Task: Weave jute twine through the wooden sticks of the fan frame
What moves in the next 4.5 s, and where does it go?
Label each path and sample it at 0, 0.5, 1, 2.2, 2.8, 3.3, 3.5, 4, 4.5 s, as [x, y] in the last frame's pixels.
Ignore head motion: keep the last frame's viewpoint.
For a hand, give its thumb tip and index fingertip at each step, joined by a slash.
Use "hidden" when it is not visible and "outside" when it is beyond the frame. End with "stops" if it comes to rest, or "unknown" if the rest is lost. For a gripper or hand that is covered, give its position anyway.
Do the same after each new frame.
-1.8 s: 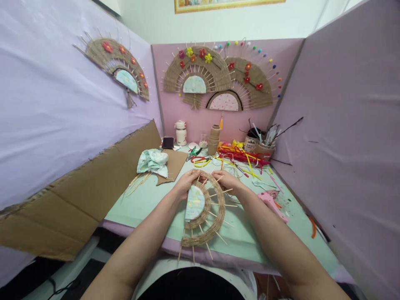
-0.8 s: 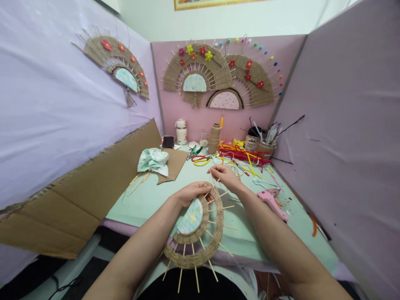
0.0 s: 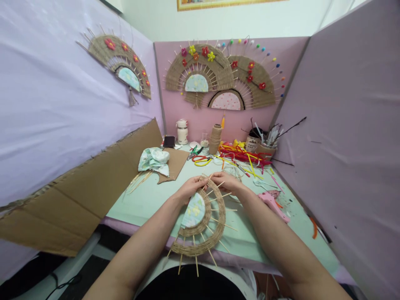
half-woven jute fan frame: [202, 219] [202, 221] [202, 221] [202, 214] [203, 211] [202, 205] [202, 204] [201, 196] [203, 196]
strand of jute twine: [212, 178] [211, 179] [209, 178] [209, 177] [210, 174] [213, 168] [216, 165] [214, 169] [214, 171]
left hand: [210, 180]/[209, 186] [201, 172]/[202, 175] [201, 174]/[203, 178] [194, 169]/[197, 170] [201, 177]/[206, 169] [197, 174]/[200, 167] [195, 173]/[198, 166] [189, 167]/[191, 160] [191, 168]/[193, 161]
right hand: [207, 179]/[209, 183] [207, 183]/[208, 186] [207, 180]/[208, 184] [208, 174]/[211, 181] [210, 170]/[209, 179] [213, 166]/[215, 173] [217, 164]/[215, 170] [215, 164]/[212, 173] [212, 169]/[214, 177]

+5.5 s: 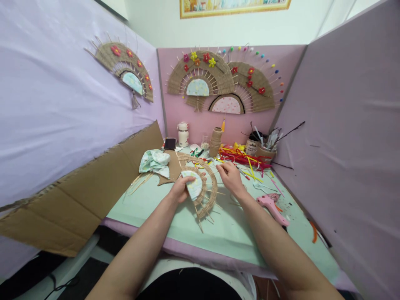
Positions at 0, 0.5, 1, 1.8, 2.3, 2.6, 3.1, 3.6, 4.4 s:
half-woven jute fan frame: [200, 184] [195, 176] [195, 175] [189, 170] [185, 168] [185, 167] [182, 166] [178, 163] [170, 164]
strand of jute twine: [217, 167] [221, 164] [216, 170] [219, 165] [219, 166] [213, 172] [212, 171] [211, 172] [206, 176]
left hand: [197, 179]/[200, 169] [190, 174]/[196, 166] [190, 173]/[194, 165] [193, 175]/[196, 166] [189, 172]/[192, 163] [189, 171]/[192, 162] [195, 174]/[198, 165] [192, 171]/[193, 162] [185, 168]/[185, 160]
right hand: [218, 165]/[218, 171] [223, 161]/[220, 168] [215, 167]/[215, 173] [220, 162]/[219, 170] [219, 163]/[214, 172] [213, 169]/[211, 176] [213, 168]/[210, 175] [212, 169]/[211, 181] [207, 174]/[205, 180]

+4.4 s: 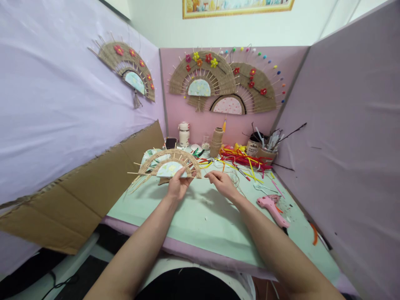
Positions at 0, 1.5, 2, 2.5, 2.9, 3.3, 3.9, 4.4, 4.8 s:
half-woven jute fan frame: [171, 163] [167, 166] [171, 164] [175, 164] [177, 165] [180, 166] [186, 167] stops
strand of jute twine: [206, 176] [201, 180] [211, 173] [211, 172] [211, 172] [213, 171] [216, 170] [214, 173] [214, 174]
left hand: [186, 168]/[186, 159] [191, 169]/[194, 166] [194, 173]/[198, 164] [194, 176]/[199, 165] [194, 178]/[200, 167] [194, 180]/[203, 173] [197, 186]/[205, 182] [196, 187]/[207, 183] [198, 187]/[207, 175]
right hand: [208, 174]/[206, 180] [202, 181]/[201, 187] [211, 172]/[211, 176] [212, 172]/[210, 176] [211, 172]/[210, 175] [214, 171]/[212, 173] [216, 169]/[216, 173] [214, 172]/[214, 176] [210, 175]/[213, 181]

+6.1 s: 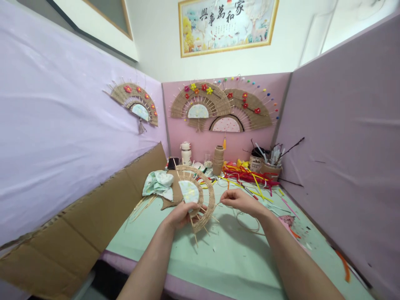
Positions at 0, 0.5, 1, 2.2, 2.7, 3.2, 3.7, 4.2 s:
half-woven jute fan frame: [198, 193] [197, 194] [199, 200] [206, 208] [202, 206] [204, 209] [202, 212] [203, 217]
strand of jute twine: [221, 200] [224, 193] [220, 197] [229, 186] [224, 189] [223, 189] [222, 194] [223, 188]
left hand: [200, 207]/[205, 208] [198, 208]/[205, 210] [197, 211]/[205, 215] [198, 224]/[204, 228] [194, 218]/[199, 225] [199, 201]/[205, 203] [196, 196]/[201, 198] [200, 201]/[203, 203]
right hand: [221, 201]/[222, 204] [222, 192]/[225, 196] [220, 196]/[222, 199] [228, 186]/[229, 185] [225, 191]/[222, 190] [223, 188]/[221, 193] [219, 195]/[216, 198] [224, 189]/[221, 190]

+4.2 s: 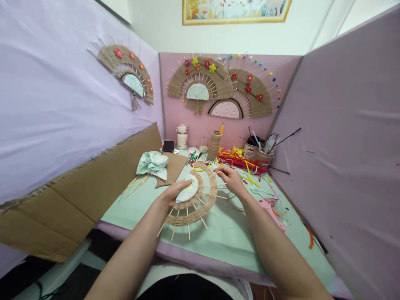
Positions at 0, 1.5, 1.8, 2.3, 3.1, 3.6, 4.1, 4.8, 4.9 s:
half-woven jute fan frame: [195, 195] [205, 207] [206, 203] [203, 215] [203, 220] [206, 213] [206, 213] [202, 218] [202, 218]
left hand: [193, 181]/[196, 183] [197, 183]/[205, 186] [203, 180]/[209, 177] [210, 186]/[211, 191] [212, 192]/[212, 198] [211, 182]/[213, 185] [209, 176]/[207, 173] [200, 172]/[197, 183] [200, 172]/[197, 183]
right hand: [216, 171]/[214, 173] [211, 177]/[210, 180] [213, 177]/[212, 178] [216, 171]/[214, 172] [217, 171]/[216, 172] [210, 181]/[210, 182] [209, 182]/[208, 183] [210, 176]/[210, 179] [211, 175]/[210, 178]

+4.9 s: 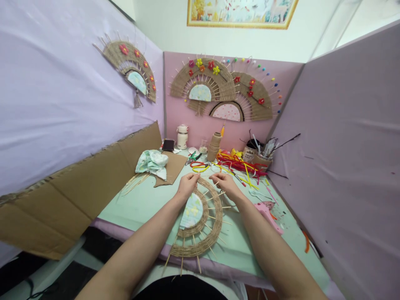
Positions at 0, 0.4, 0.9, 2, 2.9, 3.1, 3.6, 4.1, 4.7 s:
half-woven jute fan frame: [201, 219] [199, 220] [201, 215] [206, 211] [202, 205] [203, 202] [203, 200] [206, 194] [202, 190]
strand of jute twine: [212, 178] [214, 174] [212, 180] [215, 175] [220, 170] [216, 175] [214, 177] [218, 173] [219, 170]
left hand: [201, 173]/[197, 184] [202, 174]/[199, 184] [195, 169]/[194, 178] [202, 178]/[205, 174] [195, 172]/[198, 168] [193, 171]/[197, 167] [192, 170]/[195, 165] [202, 178]/[205, 172] [196, 175]/[198, 169]
right hand: [211, 177]/[210, 179] [215, 172]/[213, 176] [210, 177]/[210, 185] [214, 173]/[212, 179] [220, 167]/[216, 174] [217, 170]/[213, 177] [212, 176]/[215, 181] [216, 172]/[216, 177] [219, 169]/[217, 175]

